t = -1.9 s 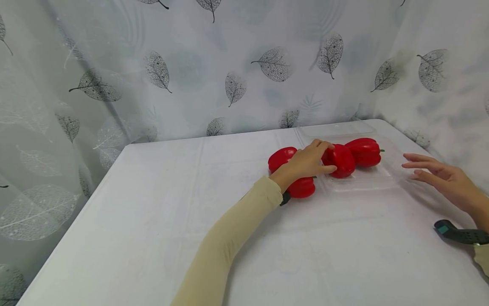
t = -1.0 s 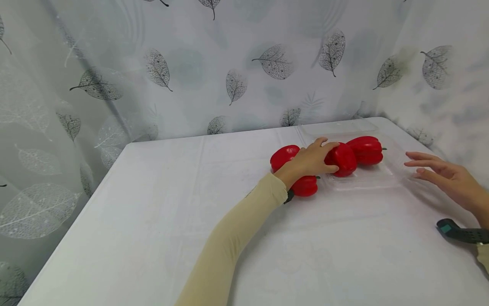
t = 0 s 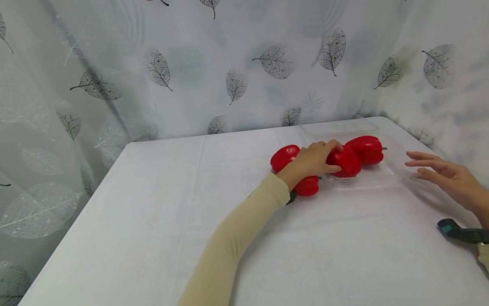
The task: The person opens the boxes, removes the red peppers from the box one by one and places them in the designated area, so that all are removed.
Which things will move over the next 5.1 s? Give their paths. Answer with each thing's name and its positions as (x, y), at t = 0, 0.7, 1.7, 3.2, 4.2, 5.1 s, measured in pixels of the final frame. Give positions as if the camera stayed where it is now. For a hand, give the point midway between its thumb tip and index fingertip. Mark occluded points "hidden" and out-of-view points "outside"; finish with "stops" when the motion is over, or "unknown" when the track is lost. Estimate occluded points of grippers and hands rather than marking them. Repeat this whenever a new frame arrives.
red bell pepper: (345, 162) (347, 162) (347, 163) (350, 161) stops

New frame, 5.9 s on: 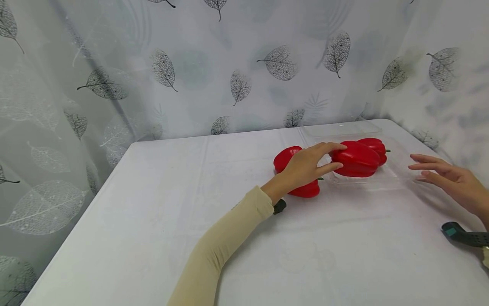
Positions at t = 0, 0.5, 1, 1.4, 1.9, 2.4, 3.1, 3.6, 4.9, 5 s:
red bell pepper: (355, 159) (350, 157) (341, 153) (340, 149) (333, 146) (326, 146) (313, 146) (301, 144) (279, 143) (277, 143)
left hand: (344, 157) (340, 155) (331, 151) (329, 149) (321, 146) (314, 146) (301, 146) (290, 145) unknown

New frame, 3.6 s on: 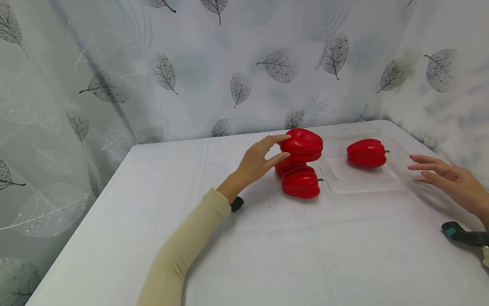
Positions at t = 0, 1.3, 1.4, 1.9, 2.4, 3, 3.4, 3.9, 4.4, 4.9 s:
red bell pepper: (301, 145) (279, 144) (277, 144) (269, 146) (265, 147) (263, 151) (258, 152) (257, 155) (256, 160) (254, 166)

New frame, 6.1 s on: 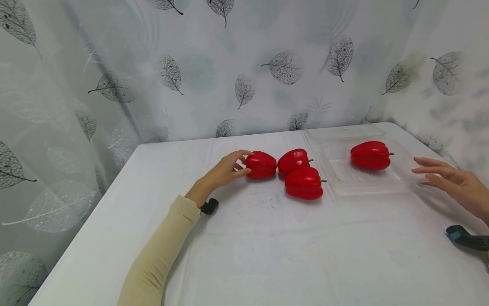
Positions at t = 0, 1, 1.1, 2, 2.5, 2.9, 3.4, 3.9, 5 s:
left hand: (254, 164) (253, 161) (252, 161) (251, 157) (251, 155) (253, 154) (257, 154) (267, 156) (289, 160)

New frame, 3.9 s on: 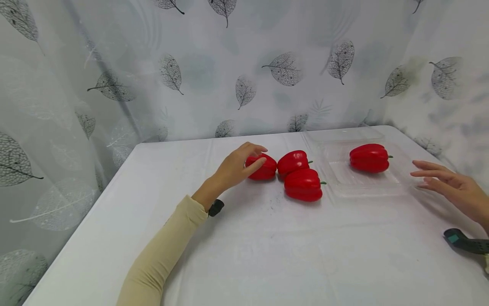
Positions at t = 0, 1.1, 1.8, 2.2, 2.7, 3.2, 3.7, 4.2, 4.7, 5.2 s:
left hand: (267, 157) (290, 161) (313, 160) (331, 160) (349, 160) (365, 163) (372, 163) (378, 162) (386, 164) (382, 161)

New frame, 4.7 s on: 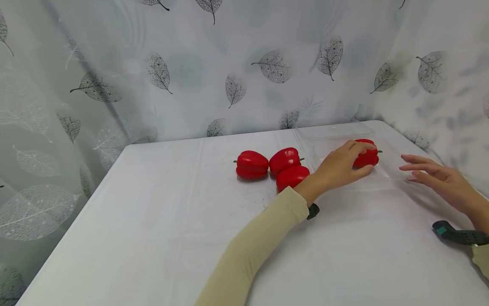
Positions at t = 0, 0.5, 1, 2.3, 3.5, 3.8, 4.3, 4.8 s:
red bell pepper: (360, 154) (360, 154) (361, 152) (362, 153) (363, 154) (365, 155) (368, 154) (379, 148)
left hand: (375, 160) (371, 157) (370, 157) (364, 158) (363, 153) (365, 154) (368, 152) (378, 150)

